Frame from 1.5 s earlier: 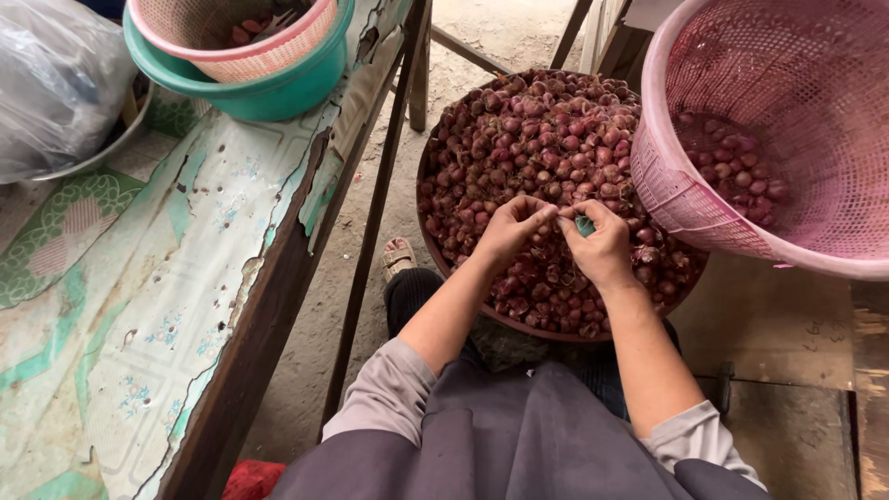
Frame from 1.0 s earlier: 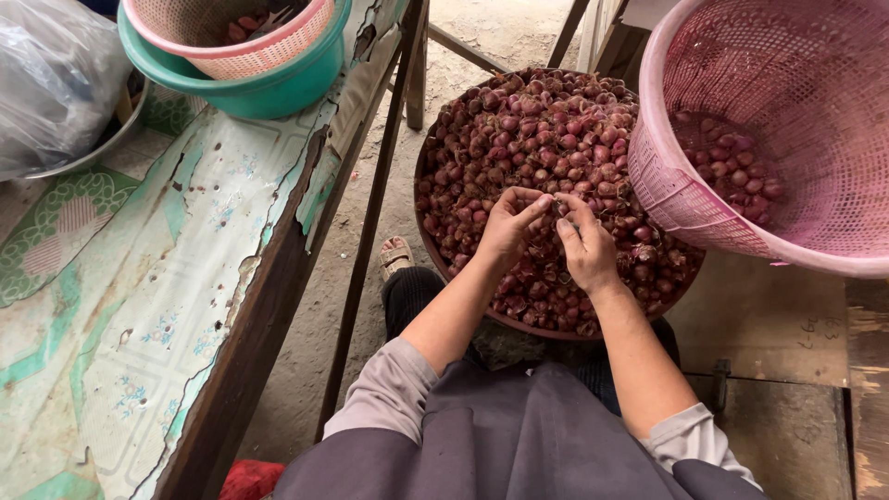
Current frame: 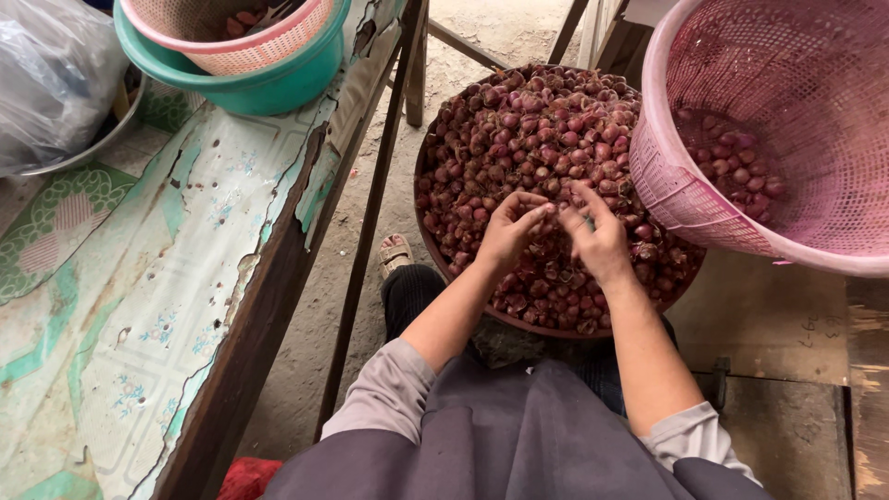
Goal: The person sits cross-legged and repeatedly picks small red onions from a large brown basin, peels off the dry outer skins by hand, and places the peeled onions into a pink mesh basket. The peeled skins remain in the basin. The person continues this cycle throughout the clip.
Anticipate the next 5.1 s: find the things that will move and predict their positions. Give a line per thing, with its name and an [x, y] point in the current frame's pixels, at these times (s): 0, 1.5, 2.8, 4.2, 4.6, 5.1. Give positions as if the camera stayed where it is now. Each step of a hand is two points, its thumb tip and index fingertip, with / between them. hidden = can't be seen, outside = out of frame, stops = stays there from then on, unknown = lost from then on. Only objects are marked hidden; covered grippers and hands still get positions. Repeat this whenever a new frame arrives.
small knife with teal handle: [583, 218] [614, 215] [560, 221] [718, 177] [580, 210] [571, 210]
small red onion: hidden hidden hidden hidden [557, 190] [539, 200]
left hand: [541, 207]/[543, 202] [513, 216]/[521, 206] [541, 210]/[539, 207] [539, 172]/[547, 164] [548, 190]/[546, 184] [541, 205]/[541, 195]
right hand: [565, 211]/[572, 186] [591, 207]/[598, 187] [555, 222]/[555, 202] [698, 155]/[739, 123] [554, 207]/[565, 186] [553, 205]/[556, 189]

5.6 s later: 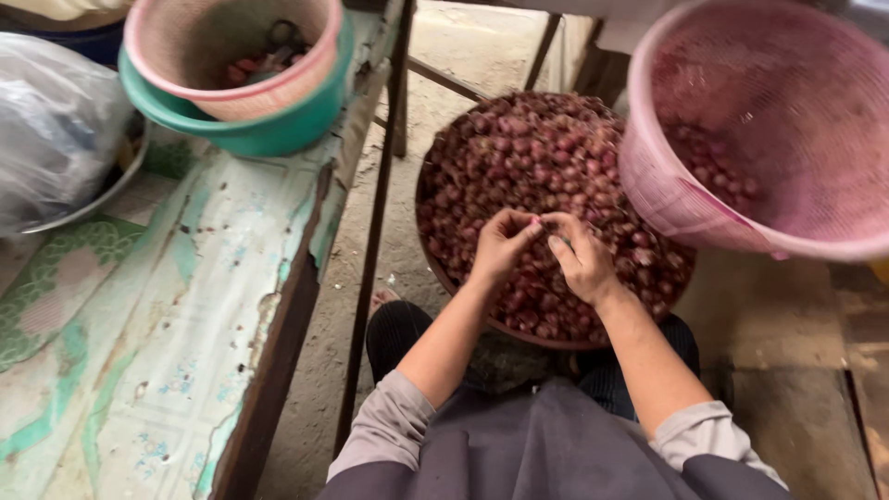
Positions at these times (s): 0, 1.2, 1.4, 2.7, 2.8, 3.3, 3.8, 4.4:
small knife with teal handle: [560, 237] [561, 226] [558, 226] [595, 226] [574, 235] [561, 235] [557, 232] [543, 232]
left hand: [538, 225]/[534, 224] [531, 210]/[526, 204] [532, 211]/[534, 204] [494, 228]/[502, 221] [492, 227]/[494, 219] [495, 218]/[488, 209] [517, 230]/[520, 230] [516, 224]/[514, 222]
right hand: [553, 236]/[550, 215] [537, 222]/[542, 201] [534, 226]/[543, 193] [569, 209]/[580, 178] [555, 231]/[562, 199] [540, 236]/[545, 211] [531, 231]/[533, 227] [544, 232]/[532, 216]

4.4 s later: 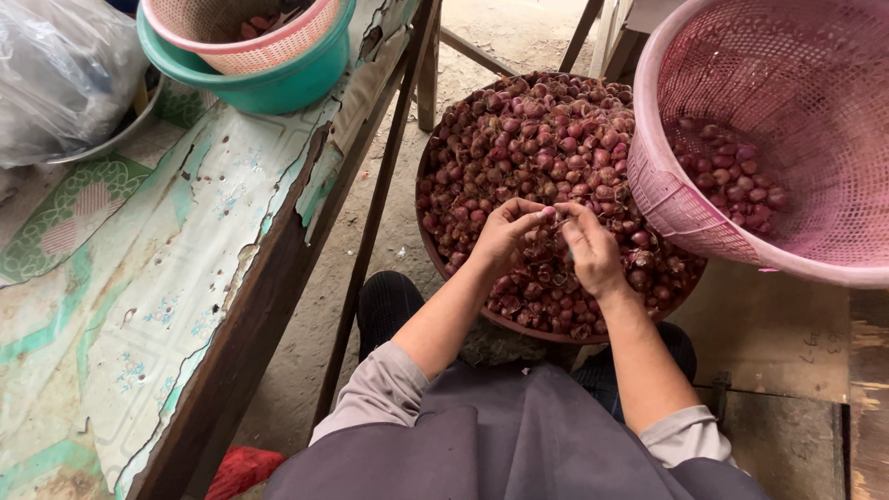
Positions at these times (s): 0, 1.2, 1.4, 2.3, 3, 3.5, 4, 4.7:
small knife with teal handle: [568, 222] [621, 224] [763, 188] [590, 216] [593, 231] [571, 225] [585, 247] [595, 221]
small red onion: [551, 212] [590, 213] [755, 157] hidden hidden hidden hidden hidden
small red onion: hidden hidden hidden [563, 203] [554, 207] [552, 214] [548, 214] [554, 220]
left hand: [542, 211]/[541, 209] [531, 199]/[526, 206] [552, 194]/[558, 187] [554, 207]/[560, 192] [547, 211]/[555, 197] [548, 216]/[554, 206] [546, 218]/[549, 199] [550, 223]/[552, 212]
right hand: [569, 222]/[560, 205] [598, 198]/[604, 206] [714, 151]/[786, 117] [564, 214]/[571, 206] [574, 230]/[566, 198] [573, 223]/[562, 205] [579, 220]/[570, 198] [572, 223]/[569, 205]

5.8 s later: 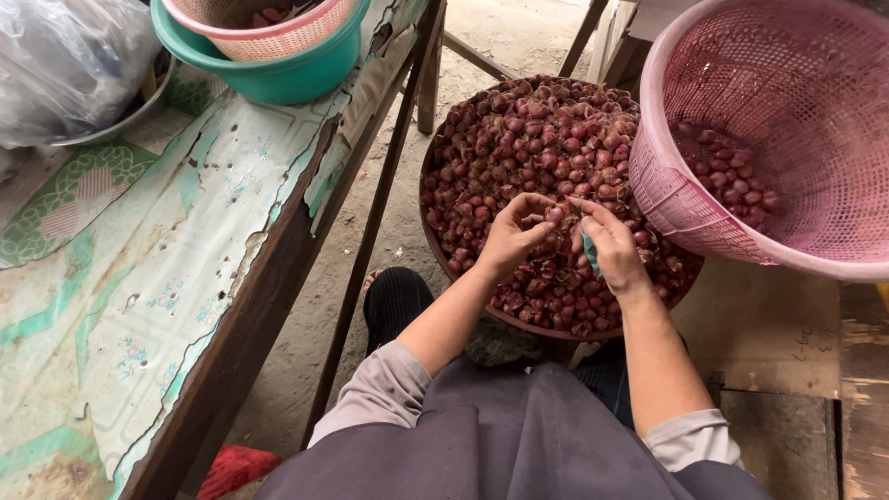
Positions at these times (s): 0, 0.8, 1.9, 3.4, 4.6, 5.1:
small knife with teal handle: [588, 243] [570, 233] [585, 231] [576, 257] [572, 249] [591, 231]
left hand: [555, 221]/[552, 207] [555, 229]/[548, 196] [560, 233]/[556, 198] [542, 214]/[544, 207] [557, 227]/[551, 226] [539, 211]/[540, 212]
right hand: [585, 220]/[570, 202] [572, 232]/[561, 219] [569, 224]/[570, 226] [579, 231]/[568, 212] [567, 226]/[562, 222] [564, 227]/[586, 187]

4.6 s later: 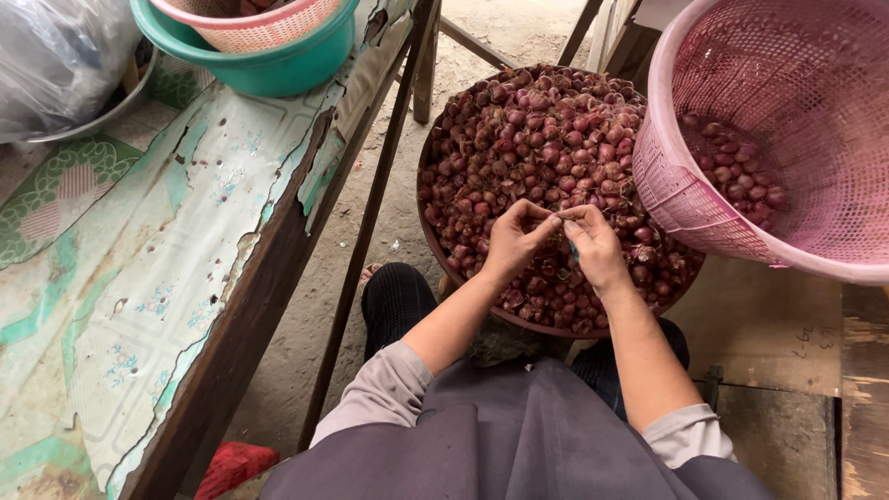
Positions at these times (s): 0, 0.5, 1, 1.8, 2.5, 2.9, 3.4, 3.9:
small knife with teal handle: [571, 240] [590, 223] [597, 209] [577, 227] [772, 158] [766, 170] [741, 168] [626, 216]
small red onion: [556, 218] [546, 213] [558, 224] [547, 215] [756, 159] [712, 161] hidden hidden
left hand: [556, 219]/[549, 217] [537, 202]/[538, 202] [547, 215]/[553, 212] [534, 207]/[542, 206] [536, 169]/[541, 160] [585, 169]/[582, 167] [694, 175]/[714, 160] [581, 166]/[581, 154]
right hand: [566, 217]/[561, 213] [563, 219]/[585, 178] [574, 210]/[579, 183] [554, 227]/[556, 208] [759, 157]/[758, 141] [724, 160]/[748, 134] [717, 164]/[722, 121] [603, 210]/[611, 179]

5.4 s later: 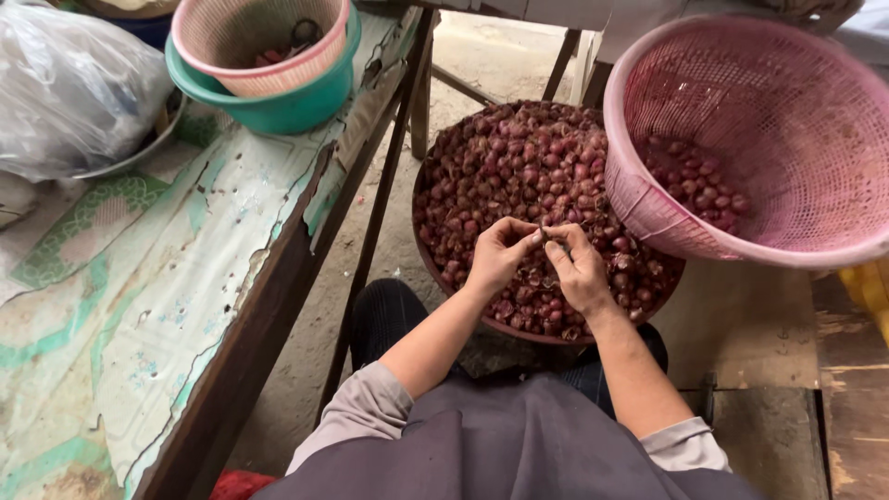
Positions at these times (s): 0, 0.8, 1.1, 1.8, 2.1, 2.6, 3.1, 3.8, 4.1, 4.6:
small knife with teal handle: [554, 243] [573, 254] [577, 252] [558, 256] [562, 272] [559, 258] [566, 272] [566, 274] [567, 263] [575, 259]
right hand: [550, 243]/[548, 233] [550, 249]/[555, 235] [556, 250]/[554, 240] [559, 253]/[546, 238] [561, 258]/[551, 236] [559, 257]/[548, 236] [563, 251]/[554, 235] [563, 254]/[550, 243] [566, 248]/[557, 235] [554, 255]/[562, 224]

